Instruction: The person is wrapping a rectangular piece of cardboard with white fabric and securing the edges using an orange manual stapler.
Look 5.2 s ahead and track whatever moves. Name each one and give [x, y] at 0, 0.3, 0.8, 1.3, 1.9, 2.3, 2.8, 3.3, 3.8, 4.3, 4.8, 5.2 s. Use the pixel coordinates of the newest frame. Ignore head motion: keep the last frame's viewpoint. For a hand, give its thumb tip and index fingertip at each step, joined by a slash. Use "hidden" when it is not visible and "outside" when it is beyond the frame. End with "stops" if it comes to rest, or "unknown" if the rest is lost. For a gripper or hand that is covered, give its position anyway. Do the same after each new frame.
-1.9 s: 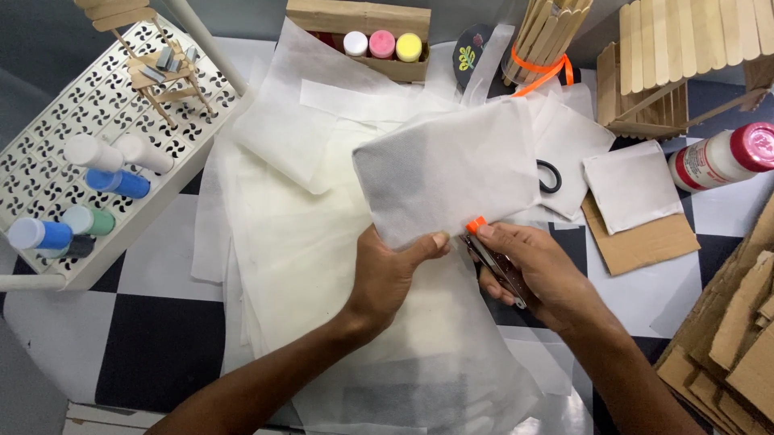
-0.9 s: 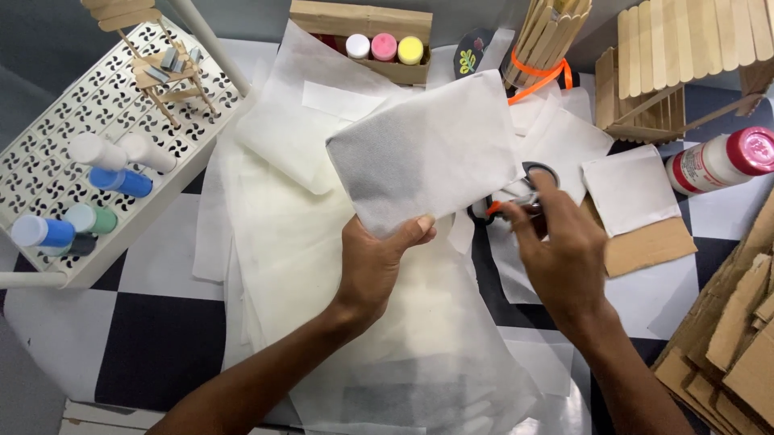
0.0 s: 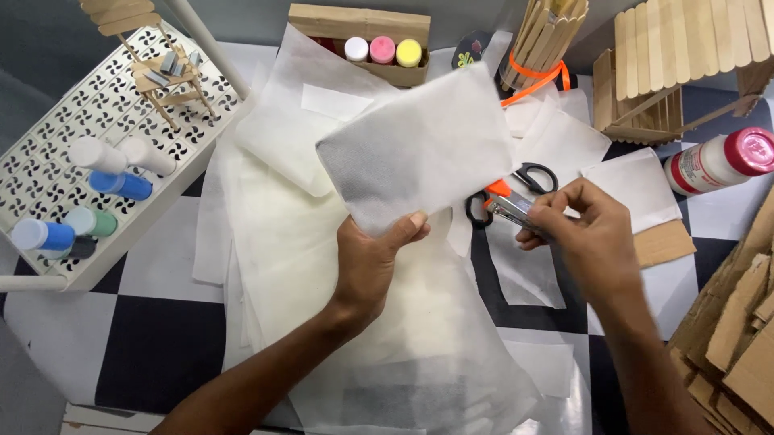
white fabric-wrapped cardboard rectangle: [418, 149] [420, 151] [443, 167] [446, 173] [443, 171] [443, 170] [447, 172] [428, 154] [441, 163] [453, 169] [477, 156] [434, 188]
orange and metal stapler: [516, 209] [499, 245] [489, 257] [490, 261] [488, 259] [487, 259] [488, 262] [510, 246] [539, 242] [537, 243] [556, 239] [524, 254]
left hand: [421, 213]/[418, 205] [425, 215]/[418, 204] [448, 228]/[430, 211] [453, 233]/[432, 216] [448, 234]/[428, 213] [448, 233]/[430, 208] [452, 235]/[433, 215] [437, 217]/[421, 203] [451, 232]/[429, 209] [455, 239]/[434, 212] [453, 238]/[445, 214] [466, 250]/[469, 241]
right hand: [530, 210]/[554, 218] [514, 247]/[493, 213] [490, 235]/[459, 230] [487, 229]/[466, 237] [484, 222]/[465, 233] [485, 226]/[466, 232] [483, 230]/[470, 236] [515, 202]/[485, 209] [507, 209]/[520, 206] [501, 211]/[520, 205] [515, 216]/[544, 202] [475, 239]/[499, 221]

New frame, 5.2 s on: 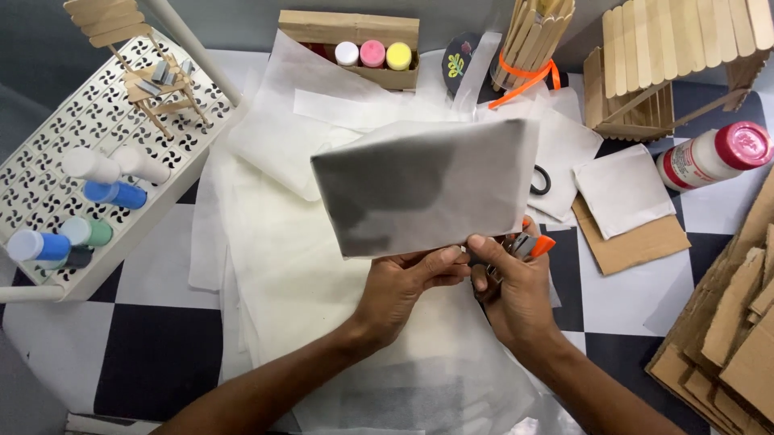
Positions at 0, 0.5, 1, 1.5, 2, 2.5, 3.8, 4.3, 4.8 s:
white fabric-wrapped cardboard rectangle: [426, 190] [442, 173] [483, 146] [469, 151] [479, 159] [491, 158] [431, 123] [435, 127] [436, 128]
orange and metal stapler: [518, 254] [528, 244] [558, 229] [554, 227] [513, 249] [521, 247] [522, 202] [518, 200] [506, 201]
left hand: [458, 251]/[462, 242] [444, 234]/[451, 238] [415, 211]/[420, 209] [426, 222]/[427, 218] [441, 235]/[440, 224] [453, 246]/[451, 232] [421, 216]/[405, 194] [425, 218]/[409, 195] [428, 217]/[411, 196]
right hand: [468, 240]/[492, 221] [484, 229]/[511, 209] [526, 206]/[553, 185] [524, 202]/[546, 189] [474, 235]/[497, 229] [479, 232]/[503, 216] [521, 220]/[529, 170] [506, 212]/[538, 181] [493, 205]/[513, 171]

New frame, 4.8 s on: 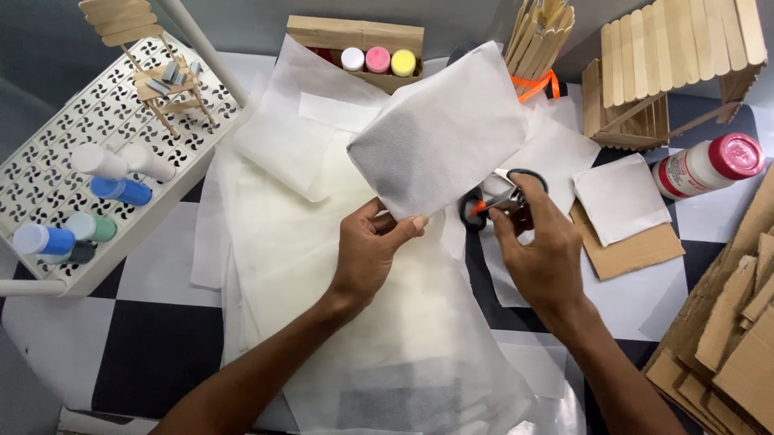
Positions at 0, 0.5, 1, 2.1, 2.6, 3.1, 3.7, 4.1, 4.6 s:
white fabric-wrapped cardboard rectangle: [438, 133] [438, 132] [428, 129] [463, 153] [460, 157] [463, 154] [451, 144] [443, 156] [449, 202]
orange and metal stapler: [505, 204] [507, 206] [506, 217] [479, 253] [479, 256] [482, 256] [493, 236] [572, 217] [556, 226]
left hand: [429, 219]/[413, 199] [429, 219]/[413, 200] [423, 216]/[406, 197] [447, 237]/[435, 219] [446, 238]/[436, 222] [449, 240]/[439, 223] [429, 222]/[420, 207] [376, 193]/[387, 185] [383, 191]/[398, 202]
right hand: [493, 208]/[513, 176] [497, 214]/[516, 189] [510, 240]/[511, 193] [474, 221]/[458, 238] [470, 224]/[462, 245] [471, 228]/[463, 243] [501, 207]/[478, 212] [540, 185]/[559, 186] [510, 211]/[524, 193]

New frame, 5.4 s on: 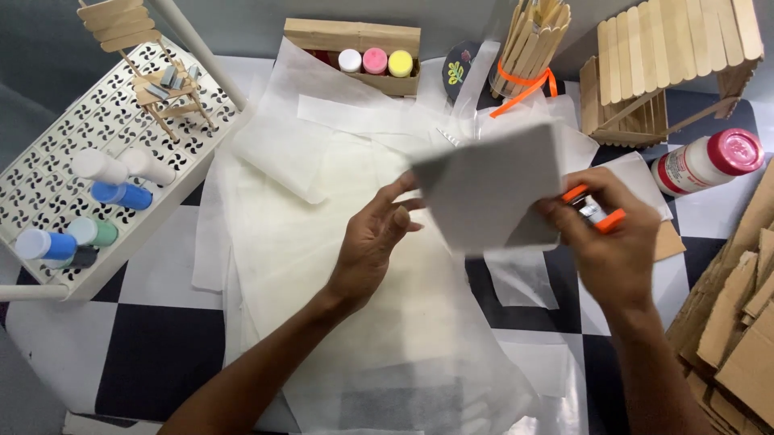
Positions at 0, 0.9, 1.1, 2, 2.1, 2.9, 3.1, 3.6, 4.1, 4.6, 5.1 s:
white fabric-wrapped cardboard rectangle: [492, 188] [473, 153] [460, 147] [465, 163] [460, 167] [449, 173] [453, 172] [442, 172] [419, 161] [425, 164] [428, 166]
orange and metal stapler: [591, 210] [516, 242] [519, 237] [509, 256] [502, 261] [493, 263] [496, 262] [498, 260] [490, 265] [496, 265] [495, 239]
left hand: [404, 213]/[417, 173] [448, 235]/[453, 213] [429, 213]/[443, 203] [448, 241]/[452, 231] [441, 239]/[445, 230] [440, 237]/[430, 226] [439, 241]/[436, 229] [433, 240]/[420, 228] [423, 219]/[408, 206] [426, 224]/[411, 207] [424, 229]/[409, 209]
right hand: [545, 202]/[555, 188] [501, 196]/[511, 195] [501, 199]/[511, 196] [493, 228]/[501, 209] [483, 235]/[491, 217] [464, 234]/[475, 220] [469, 237]/[481, 223] [477, 229]/[483, 226] [476, 240]/[458, 236] [487, 223]/[465, 243] [488, 228]/[477, 223]

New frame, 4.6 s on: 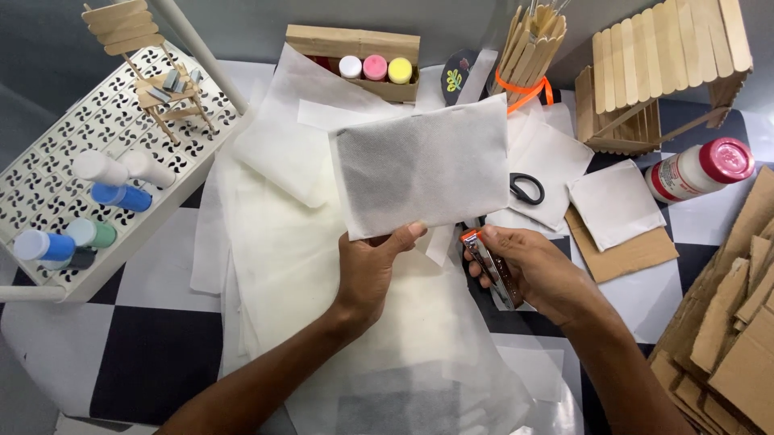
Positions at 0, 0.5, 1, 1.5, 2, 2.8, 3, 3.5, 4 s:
white fabric-wrapped cardboard rectangle: [422, 167] [425, 168] [408, 159] [410, 160] [410, 162] [421, 173] [424, 177] [430, 183] [430, 184]
orange and metal stapler: [492, 267] [492, 241] [529, 219] [507, 242] [503, 248] [475, 265] stops
left hand: [423, 226]/[408, 210] [421, 230]/[406, 211] [415, 220]/[410, 220] [416, 222]/[394, 200] [416, 223]/[394, 202] [430, 234]/[411, 215] [433, 236]/[413, 218] [434, 240]/[417, 223] [431, 238]/[431, 240]
right hand: [484, 226]/[462, 246] [484, 230]/[474, 225] [513, 213]/[525, 211] [494, 229]/[502, 235] [488, 239]/[499, 248] [481, 236]/[449, 239] [476, 228]/[448, 240] [468, 227]/[458, 251] [464, 229]/[473, 252]

